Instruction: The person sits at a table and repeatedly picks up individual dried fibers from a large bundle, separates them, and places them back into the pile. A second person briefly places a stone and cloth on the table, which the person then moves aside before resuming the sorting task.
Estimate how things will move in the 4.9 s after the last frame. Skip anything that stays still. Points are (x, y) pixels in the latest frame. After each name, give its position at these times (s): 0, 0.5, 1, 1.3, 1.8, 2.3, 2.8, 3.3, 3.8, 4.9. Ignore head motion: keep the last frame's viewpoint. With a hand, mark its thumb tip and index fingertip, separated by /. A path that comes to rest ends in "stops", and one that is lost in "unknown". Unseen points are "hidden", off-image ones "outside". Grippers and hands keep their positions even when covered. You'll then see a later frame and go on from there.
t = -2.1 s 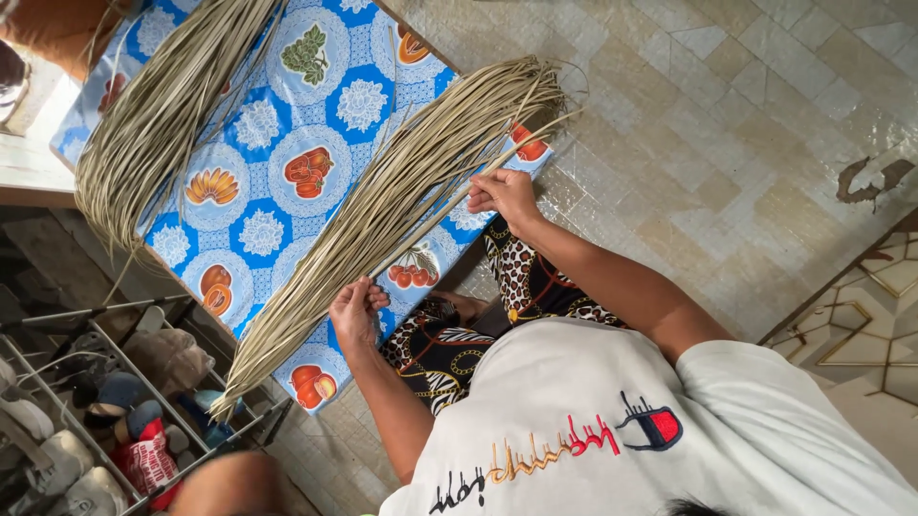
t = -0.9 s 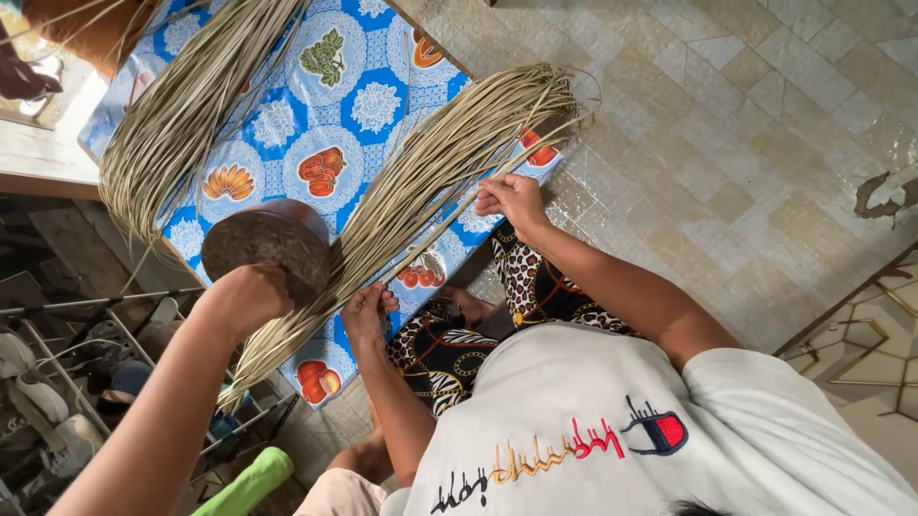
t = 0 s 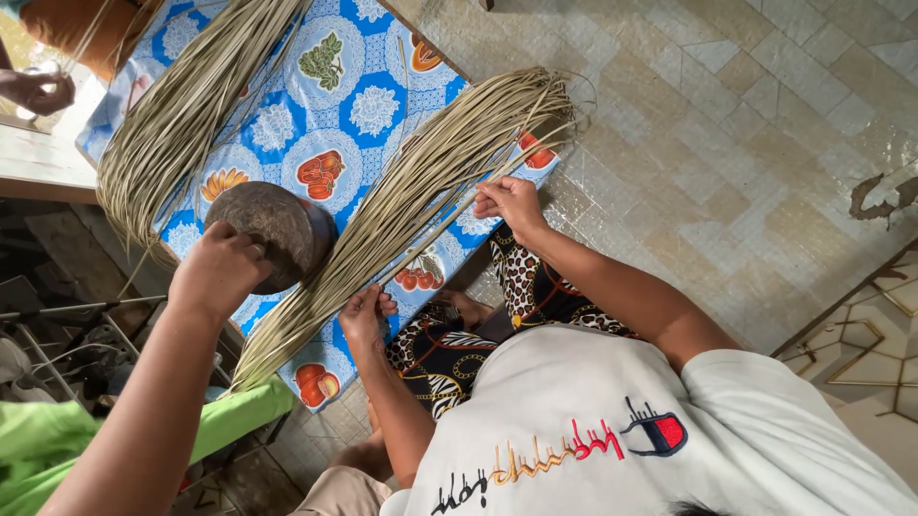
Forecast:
dried fiber strand: (465, 208) (462, 203) (457, 206) (460, 204) (464, 205) (461, 213) (467, 206) (482, 226) (488, 228) (402, 212)
left hand: (234, 283)/(261, 270) (323, 408)/(236, 421) (371, 283)/(374, 285) (371, 284)/(376, 286) (367, 291)/(370, 295) (355, 294)/(360, 299) (376, 289)/(380, 295) (414, 294)/(416, 302) (414, 299)/(421, 305) (305, 315)/(310, 325)
right hand: (478, 185)/(477, 193) (474, 182)/(474, 192) (473, 181)/(476, 190) (475, 181)/(477, 189) (493, 169)/(497, 177) (496, 175)/(501, 184) (476, 229)/(480, 241) (428, 289)/(427, 292) (428, 290)/(428, 291) (446, 128)/(442, 126)

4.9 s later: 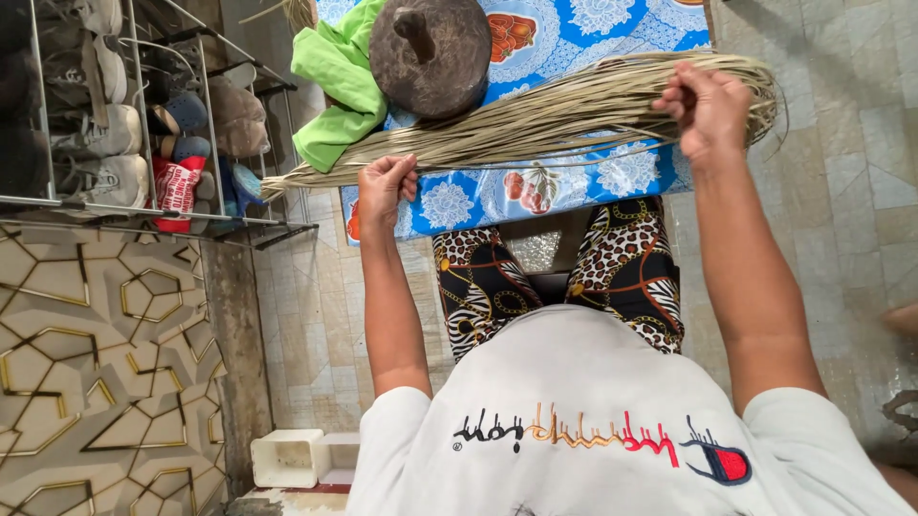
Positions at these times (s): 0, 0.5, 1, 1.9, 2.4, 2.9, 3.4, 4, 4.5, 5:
green cloth: (339, 79) (339, 79) (339, 79) (344, 51) outside (299, 41) (332, 92) stops
dried fiber strand: (574, 123) (585, 148) (617, 141) (631, 137) (619, 147) (626, 145) (627, 147) (614, 153) (564, 146) (525, 93)
left hand: (414, 156)/(411, 168) (431, 172)/(427, 182) (443, 179)/(440, 185) (336, 29)/(325, 38) outside unknown
right hand: (678, 72)/(677, 67) (784, 74)/(840, 72) (472, 176)/(468, 170) (523, 167)/(517, 162) (534, 165)/(529, 160) (534, 171)/(530, 169) (546, 164)/(540, 163) (523, 173)/(519, 172) (620, 114)/(621, 110) unknown

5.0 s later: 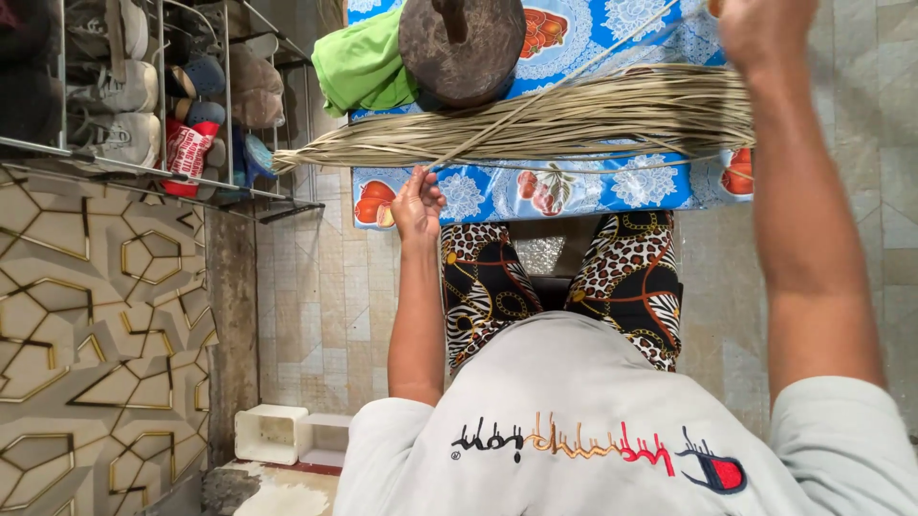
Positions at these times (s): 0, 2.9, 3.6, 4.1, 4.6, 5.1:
round stone weight with handle: (460, 43) hidden (514, 62) stops
dried fiber strand: (559, 83) (481, 71) (515, 54) (551, 68) (540, 73) (507, 149)
left hand: (420, 166)/(423, 167) (399, 110)/(407, 117) (403, 103)/(411, 109) (403, 105)/(408, 115) (401, 103)/(410, 117) (424, 186)/(424, 185)

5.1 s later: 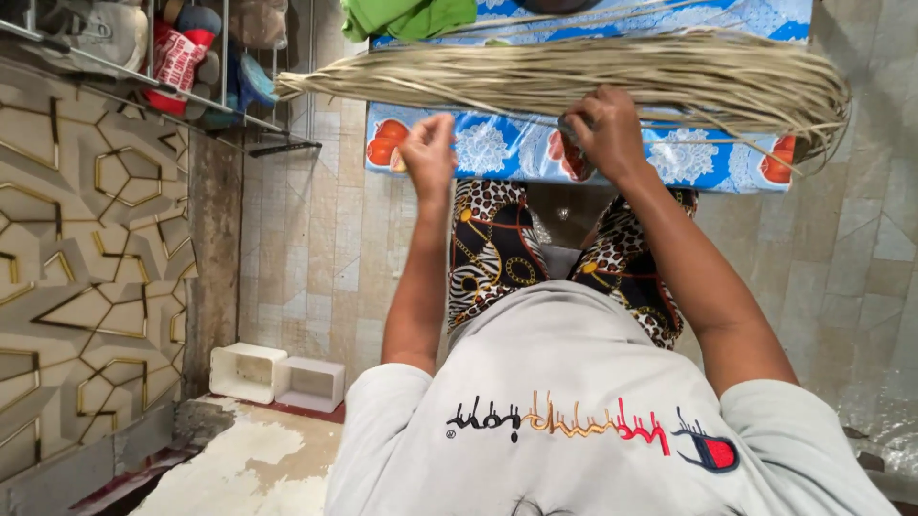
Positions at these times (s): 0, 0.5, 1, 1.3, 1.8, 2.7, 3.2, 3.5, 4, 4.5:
dried fiber strand: (631, 120) (645, 123) (692, 149) (705, 151) (675, 147) (647, 116) (615, 158) (613, 158) (581, 127) (592, 129)
left hand: (450, 117)/(449, 116) (519, 153)/(522, 152) (554, 147)/(561, 129) (574, 151)/(581, 139) (571, 131)/(573, 126) (436, 55)/(420, 29) (620, 166)/(618, 167) (615, 162)/(615, 160) (591, 136)/(592, 135) (502, 114)/(504, 115)
right hand: (567, 117)/(569, 113) (578, 128)/(578, 125) (577, 141)/(580, 140) (582, 149)/(584, 145) (616, 149)/(616, 154) (839, 164)/(826, 163) (624, 173)/(623, 174) (615, 174)/(613, 169) (618, 147)/(613, 153) (686, 149)/(677, 147)

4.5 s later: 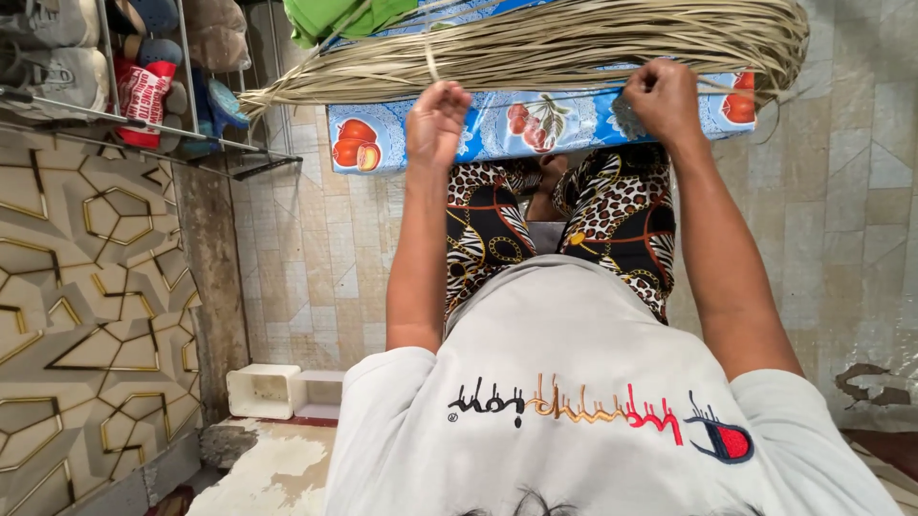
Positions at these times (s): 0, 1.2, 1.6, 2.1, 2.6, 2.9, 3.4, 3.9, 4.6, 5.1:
dried fiber strand: (538, 86) (546, 119) (610, 131) (610, 131) (643, 134) (672, 128) (648, 76) (628, 68) outside outside
left hand: (448, 86)/(450, 86) (534, 138)/(540, 145) (474, 196)/(477, 202) (414, 225)/(417, 228) (432, 225)/(432, 232) (449, 219)/(455, 220) (477, 148)/(480, 140) (515, 120)/(518, 114) (386, 32)/(404, 32) (371, 43)/(381, 41)
right hand: (638, 93)/(628, 92) (554, 102)/(518, 111) (710, 34)/(695, 40) (715, 38)/(701, 43) (782, 33)/(766, 36) (849, 31)/(833, 31) (787, 40)/(856, 49) (544, 94)/(536, 102) outside (680, 18)/(685, 2)

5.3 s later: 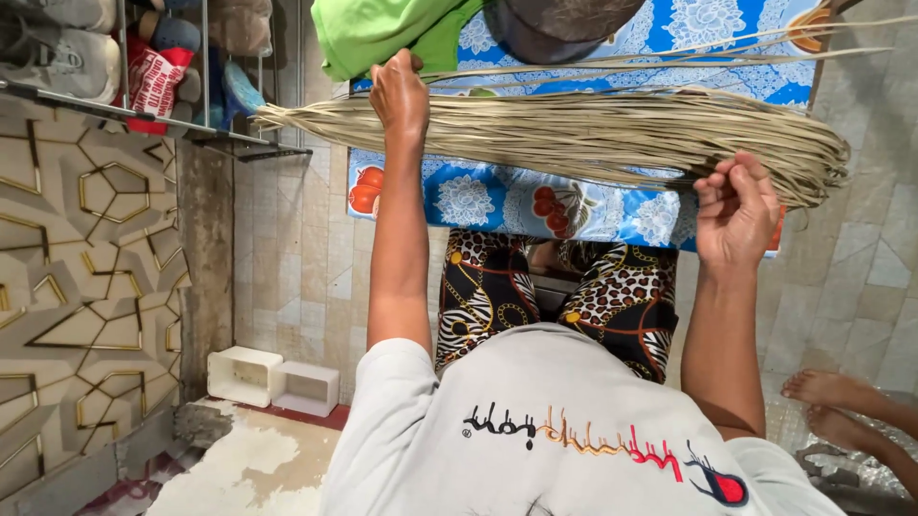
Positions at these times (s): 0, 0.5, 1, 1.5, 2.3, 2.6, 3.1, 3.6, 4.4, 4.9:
dried fiber strand: (645, 56) (637, 65) (634, 71) (605, 122) stops
left hand: (406, 73)/(415, 68) (410, 66)/(417, 60) (410, 68)/(414, 57) (399, 80)/(400, 71) (552, 191)/(550, 192) (551, 198)/(549, 195) (558, 187)/(560, 181) (557, 165)/(562, 159) (585, 164)/(591, 157) (565, 131)/(570, 131)
right hand: (731, 166)/(736, 154) (660, 196)/(661, 187) (659, 207)/(658, 203) (644, 209)/(635, 220) (625, 149)/(624, 146) (613, 139)/(619, 131) (597, 139)/(605, 136) (592, 143)/(592, 144) (598, 159)/(602, 167) (641, 164)/(644, 171)

